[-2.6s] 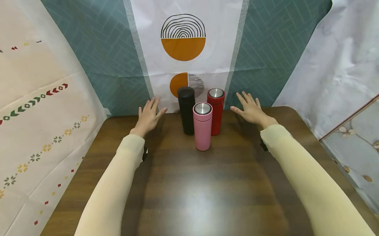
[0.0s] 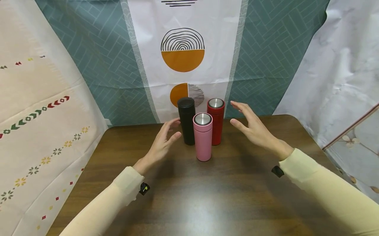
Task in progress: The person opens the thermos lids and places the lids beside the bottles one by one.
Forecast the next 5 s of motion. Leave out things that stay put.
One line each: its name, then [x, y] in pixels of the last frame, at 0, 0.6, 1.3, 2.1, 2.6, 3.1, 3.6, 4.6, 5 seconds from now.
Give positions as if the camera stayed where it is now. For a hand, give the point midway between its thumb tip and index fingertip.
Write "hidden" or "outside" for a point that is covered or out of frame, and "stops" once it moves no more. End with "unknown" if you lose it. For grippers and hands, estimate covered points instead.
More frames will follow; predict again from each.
pink thermos bottle: [203, 142] [203, 142] [203, 142] [203, 142] [203, 146] [205, 153] [205, 157] stops
pink thermos lid with steel top: [203, 121] [203, 121] [203, 121] [203, 121] [203, 123] [205, 131] [206, 135] stops
left hand: [178, 126] [188, 126] [196, 129] [203, 132] [203, 134] [205, 142] [206, 146] stops
right hand: [229, 112] [221, 116] [215, 118] [212, 118] [209, 119] [201, 130] [199, 135] [197, 138] [197, 139]

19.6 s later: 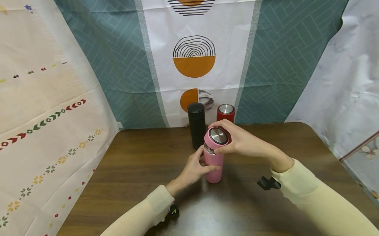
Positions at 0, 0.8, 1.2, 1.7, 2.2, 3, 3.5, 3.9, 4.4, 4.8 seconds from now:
pink thermos bottle: [213, 164] [214, 162] [214, 162] [214, 162] [214, 162] [198, 149] [176, 143] [162, 139] [151, 135] [147, 134]
pink thermos lid with steel top: [217, 138] [228, 128] [232, 126] [237, 130] [237, 131] [228, 135] [205, 143] [189, 146] [174, 143] [171, 143]
left hand: [214, 155] [215, 153] [215, 154] [214, 153] [214, 153] [197, 142] [174, 137] [160, 133] [149, 128] [145, 127]
right hand: [210, 141] [218, 131] [222, 129] [228, 131] [231, 132] [221, 136] [199, 143] [184, 146] [171, 143] [168, 143]

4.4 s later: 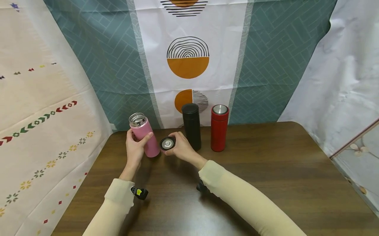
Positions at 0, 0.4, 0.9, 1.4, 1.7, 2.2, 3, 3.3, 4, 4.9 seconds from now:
left hand: [143, 129] [138, 129] [137, 128] [137, 129] [136, 129] [133, 128] [129, 123] [140, 120] [167, 120] [186, 123]
right hand: [165, 145] [163, 145] [161, 146] [160, 149] [159, 149] [155, 142] [157, 133] [166, 131] [192, 131] [224, 125]

